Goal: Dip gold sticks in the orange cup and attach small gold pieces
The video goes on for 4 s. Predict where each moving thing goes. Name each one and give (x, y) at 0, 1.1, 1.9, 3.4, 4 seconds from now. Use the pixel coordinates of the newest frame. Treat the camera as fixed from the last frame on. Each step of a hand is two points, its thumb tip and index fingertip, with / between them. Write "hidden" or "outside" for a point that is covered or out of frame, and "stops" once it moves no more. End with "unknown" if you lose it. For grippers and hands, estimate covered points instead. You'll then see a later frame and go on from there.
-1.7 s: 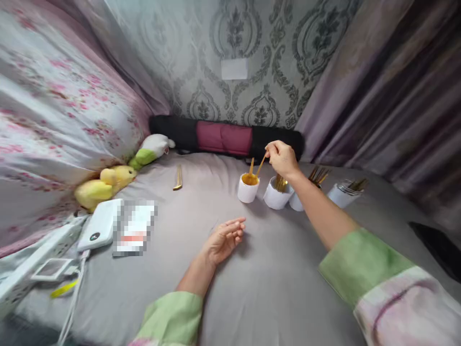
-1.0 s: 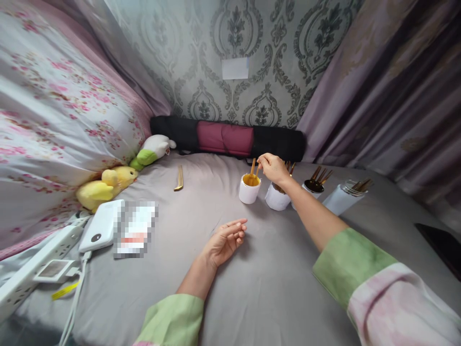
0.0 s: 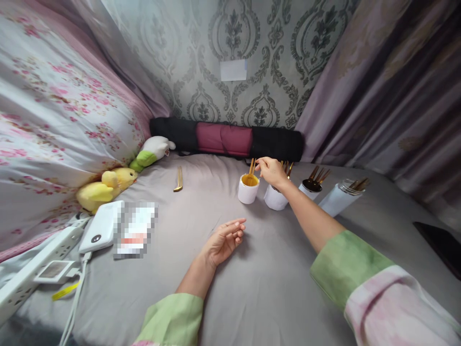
left hand: (240, 224)/(244, 220) (239, 224)/(242, 219) (239, 225)/(241, 221) (177, 190)/(178, 190) (181, 188)/(180, 187)
right hand: (260, 161)/(255, 163) (268, 172)/(262, 178) (259, 205)/(254, 212) (253, 212)/(249, 218) (253, 212)/(248, 218)

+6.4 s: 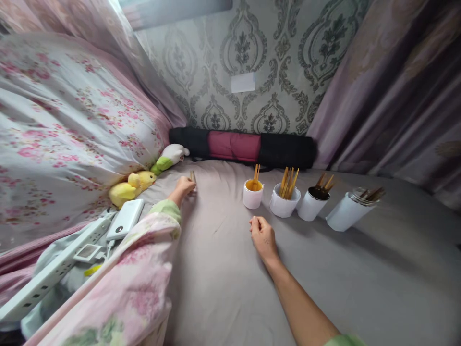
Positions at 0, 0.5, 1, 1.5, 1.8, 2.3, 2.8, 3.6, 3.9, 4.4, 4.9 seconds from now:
small gold fork: (194, 181) (198, 183) (201, 188) (208, 195) (217, 201) (226, 207) (227, 205) (241, 211) (246, 214) (253, 217) (258, 217)
left hand: (196, 187)/(196, 186) (202, 187)/(201, 186) (208, 195)/(207, 191) (216, 200)/(217, 198) (225, 208)/(226, 206) (236, 219)/(239, 216) (236, 223)/(239, 218) (236, 229)/(243, 220) (236, 230)/(244, 221) (237, 231)/(244, 225) (237, 232)/(244, 226)

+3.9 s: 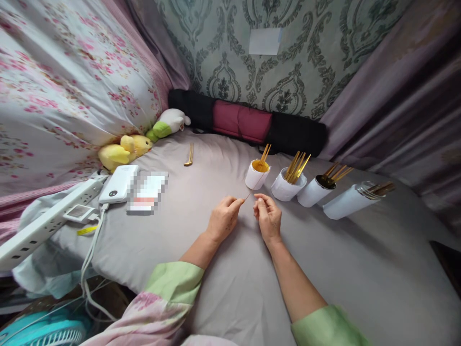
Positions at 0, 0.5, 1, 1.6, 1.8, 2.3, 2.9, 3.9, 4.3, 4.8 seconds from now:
small gold fork: (251, 193) (257, 198) (263, 197) (263, 199) (265, 198) (267, 197) stops
left hand: (239, 207)/(247, 200) (239, 209)/(246, 204) (239, 210)/(246, 205) (239, 207)/(244, 204) (239, 205)/(243, 204) (244, 205)/(246, 205) (248, 211)/(250, 210) (253, 216)/(257, 213) (252, 220)/(257, 211) (253, 221)/(257, 213)
right hand: (259, 199)/(255, 197) (258, 200)/(255, 195) (258, 199)/(255, 197) (262, 198)/(257, 197) (264, 198)/(259, 197) (267, 197)/(262, 196) (268, 194)/(262, 195) (264, 198)/(259, 201) (264, 199)/(259, 201) (277, 185)/(270, 186)

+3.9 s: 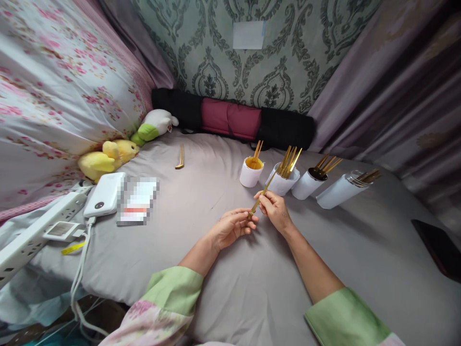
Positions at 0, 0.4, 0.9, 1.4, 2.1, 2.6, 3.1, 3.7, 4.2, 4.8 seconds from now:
small gold fork: (263, 193) (263, 194) (265, 192) (265, 192) (278, 153) (267, 144) (257, 153) (256, 156) (256, 154) hidden
left hand: (251, 214)/(254, 211) (250, 219)/(254, 209) (252, 219)/(254, 210) (252, 219)/(254, 210) (238, 201)/(249, 207) stops
right hand: (260, 196)/(256, 199) (261, 197)/(256, 199) (272, 182)/(265, 182) (280, 166)/(275, 171) (305, 118)/(300, 129) (282, 114)/(279, 123) (262, 134)/(257, 139) (257, 140)/(252, 147) (259, 139)/(254, 137) (267, 141)/(263, 140)

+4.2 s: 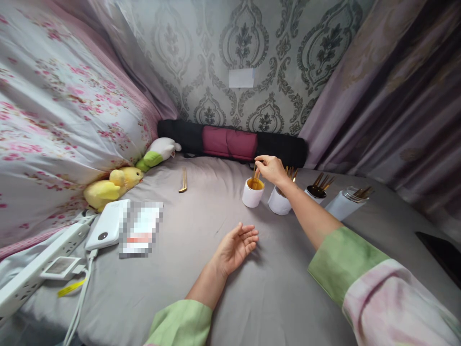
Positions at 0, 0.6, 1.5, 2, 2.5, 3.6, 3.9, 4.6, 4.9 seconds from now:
left hand: (243, 223)/(253, 228) (243, 223)/(253, 228) (240, 224)/(246, 224) (238, 216)/(240, 216) (211, 194)/(210, 194) (188, 190)/(188, 187) stops
right hand: (258, 162)/(253, 160) (266, 164)/(262, 163) (255, 215)/(250, 217) (254, 221)/(250, 222) stops

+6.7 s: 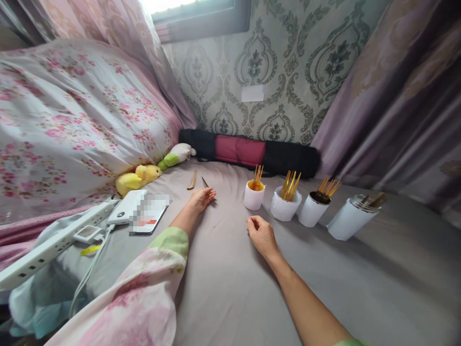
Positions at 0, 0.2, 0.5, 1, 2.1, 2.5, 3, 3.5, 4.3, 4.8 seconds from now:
small gold fork: (206, 185) (208, 187) (212, 190) (220, 196) (233, 199) (244, 208) (251, 216) (256, 217) (258, 214) (261, 213)
left hand: (211, 189)/(212, 189) (213, 191)/(215, 191) (219, 197)/(219, 194) (228, 204)/(229, 202) (238, 221)/(242, 217) (238, 225)/(245, 223) (238, 228)/(245, 224) (238, 230)/(245, 226) (241, 230)/(248, 229) (244, 226)/(248, 226)
right hand: (249, 220)/(247, 222) (250, 220)/(246, 222) (249, 220)/(246, 223) (250, 217)/(247, 221) (255, 213)/(248, 218) (256, 214)/(248, 214) (256, 213)/(250, 212) (253, 214)/(250, 214) (255, 215)/(251, 215) (259, 214)/(255, 216)

